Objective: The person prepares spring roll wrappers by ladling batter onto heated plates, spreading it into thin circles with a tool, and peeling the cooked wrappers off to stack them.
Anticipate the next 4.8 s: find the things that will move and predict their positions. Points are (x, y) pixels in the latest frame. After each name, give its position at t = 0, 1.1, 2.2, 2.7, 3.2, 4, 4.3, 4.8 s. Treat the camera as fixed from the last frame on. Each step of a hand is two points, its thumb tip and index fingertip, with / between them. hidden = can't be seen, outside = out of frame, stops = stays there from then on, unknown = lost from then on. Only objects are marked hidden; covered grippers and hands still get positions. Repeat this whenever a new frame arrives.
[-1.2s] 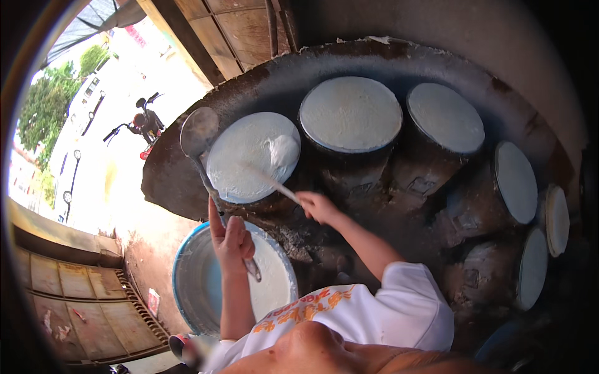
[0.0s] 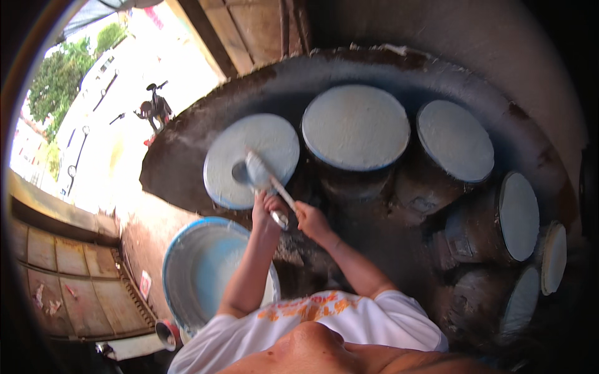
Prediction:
metal ladle: (256, 190) outside outside outside outside outside outside outside
long flat spreading spatula: (278, 186) outside outside outside outside outside outside outside
left hand: (258, 189)/(257, 202) outside outside outside outside/(485, 373) outside outside outside
right hand: (296, 213)/(294, 204) outside outside outside outside outside outside outside

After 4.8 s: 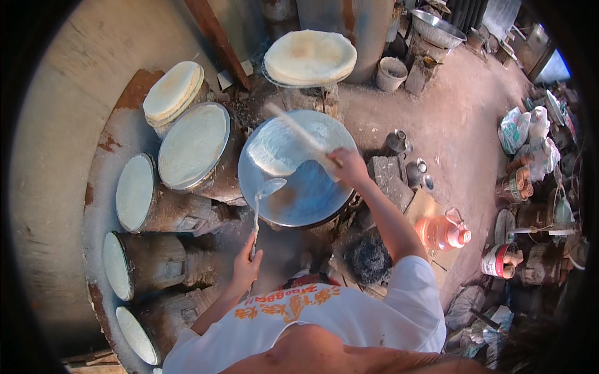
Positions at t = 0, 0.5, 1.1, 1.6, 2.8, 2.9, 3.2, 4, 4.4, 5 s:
metal ladle: (256, 217) (265, 219) (237, 223) (210, 213) (180, 223) (186, 220) (220, 214) (272, 201) (260, 184) (272, 211)
long flat spreading spatula: (304, 137) (278, 156) (312, 174) (311, 218) (318, 230) (328, 219) (301, 238) (355, 188) (331, 198) (313, 223)
left hand: (263, 251)/(255, 232) (266, 260)/(259, 242) (242, 255)/(234, 236) (210, 240)/(211, 217) (189, 256)/(185, 228) (195, 254)/(190, 225) (228, 246)/(222, 215) (278, 219)/(276, 191) (260, 197)/(264, 180) (278, 206)/(275, 208)
right hand: (329, 171)/(321, 165) (322, 169)/(314, 163) (353, 199)/(341, 190) (345, 249)/(342, 243) (318, 254)/(321, 243) (328, 244)/(331, 233) (320, 259)/(318, 253) (363, 228)/(365, 215) (347, 232)/(346, 220) (319, 253)/(321, 243)

